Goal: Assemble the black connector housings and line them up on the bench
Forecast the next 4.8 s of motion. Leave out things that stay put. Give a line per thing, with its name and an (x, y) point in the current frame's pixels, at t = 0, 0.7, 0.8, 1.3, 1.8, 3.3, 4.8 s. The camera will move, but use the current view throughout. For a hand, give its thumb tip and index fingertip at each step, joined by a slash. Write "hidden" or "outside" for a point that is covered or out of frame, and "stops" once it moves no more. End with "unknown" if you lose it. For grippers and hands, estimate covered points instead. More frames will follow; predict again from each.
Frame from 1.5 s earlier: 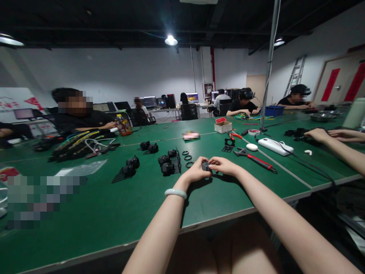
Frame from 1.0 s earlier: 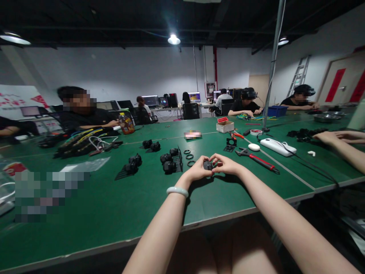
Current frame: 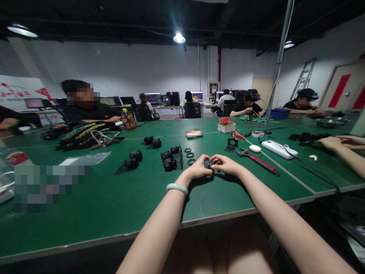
black connector housing: (208, 164) (208, 164) (207, 164) (205, 160) (204, 159) (215, 169) (207, 170)
red-handled adjustable wrench: (257, 161) (257, 161) (257, 161) (257, 159) (247, 154) (228, 156) (226, 159)
left hand: (211, 173)/(211, 161) (211, 173)/(211, 161) (211, 173)/(211, 161) (209, 165)/(208, 156) (208, 165)/(208, 156) (214, 176)/(221, 164) (205, 153)/(217, 165)
right hand: (213, 168)/(210, 162) (216, 161)/(214, 157) (227, 154)/(226, 149) (249, 159)/(254, 155) (239, 153)/(239, 151) (223, 160)/(223, 160) (222, 157)/(222, 158)

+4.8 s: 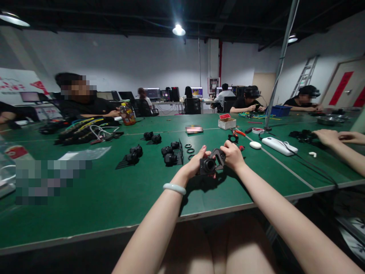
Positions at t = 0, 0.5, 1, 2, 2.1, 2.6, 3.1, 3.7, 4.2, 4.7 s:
red-handled adjustable wrench: (226, 155) (226, 155) (226, 156) (251, 155) (253, 159) (255, 160) stops
left hand: (206, 148)/(218, 160) (206, 149)/(215, 162) (201, 145)/(211, 159) (205, 149)/(208, 156) (206, 150)/(209, 157) (206, 154)/(208, 158) (207, 164)/(209, 163) (209, 164)/(209, 164) (208, 166)/(208, 164) (208, 167)/(208, 163)
right hand: (222, 152)/(222, 154) (224, 151)/(223, 153) (222, 150)/(223, 153) (244, 152)/(244, 150) (246, 155)/(247, 152) (246, 156)/(251, 152) (215, 166)/(212, 157) (213, 171)/(212, 161) stops

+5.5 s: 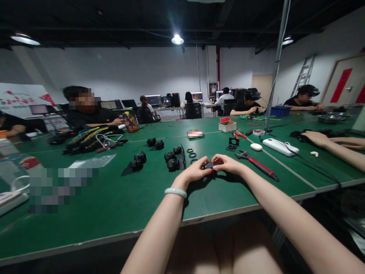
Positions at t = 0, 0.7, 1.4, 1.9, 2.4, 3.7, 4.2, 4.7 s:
black connector housing: (209, 167) (209, 166) (203, 157) (207, 164) (211, 168) (211, 162) (212, 167) (150, 169)
left hand: (212, 171)/(211, 167) (214, 175)/(213, 161) (209, 163)/(204, 150) (215, 171)/(207, 156) (219, 176)/(213, 166) (215, 162)/(213, 163) (219, 176)/(211, 165) (160, 176)/(155, 161)
right hand: (215, 169)/(213, 164) (215, 166)/(213, 163) (223, 156)/(224, 158) (217, 157)/(216, 158) (213, 162)/(214, 167) (219, 154)/(218, 161) (228, 150)/(228, 156) (227, 150)/(227, 155)

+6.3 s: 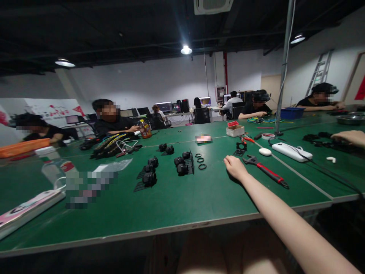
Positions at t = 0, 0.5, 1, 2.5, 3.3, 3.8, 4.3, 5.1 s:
black connector housing: (182, 169) (182, 169) (182, 169) (197, 166) (219, 164) stops
black ring nut: (202, 167) (202, 167) (202, 167) (206, 166) (228, 156) hidden hidden hidden
right hand: (226, 161)/(226, 164) (227, 160)/(228, 164) (227, 159)/(227, 163) (210, 173)/(207, 166) (230, 155)/(227, 153) (222, 161)/(218, 157) (222, 163)/(218, 159) (224, 167)/(218, 159)

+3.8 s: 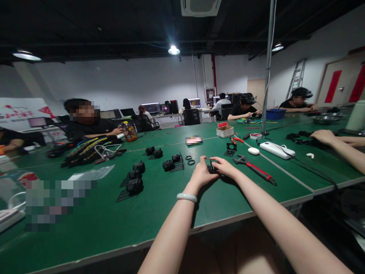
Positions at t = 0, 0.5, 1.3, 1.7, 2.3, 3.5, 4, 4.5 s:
left hand: (219, 176)/(208, 160) (217, 177)/(208, 160) (210, 175)/(210, 168) (212, 174)/(212, 166) (220, 175)/(212, 160) unknown
right hand: (214, 164)/(210, 159) (214, 165)/(210, 161) (216, 169)/(210, 162) (217, 170)/(213, 165) (218, 169)/(214, 165) (223, 171)/(216, 160) (219, 175)/(213, 163) (213, 170)/(209, 163)

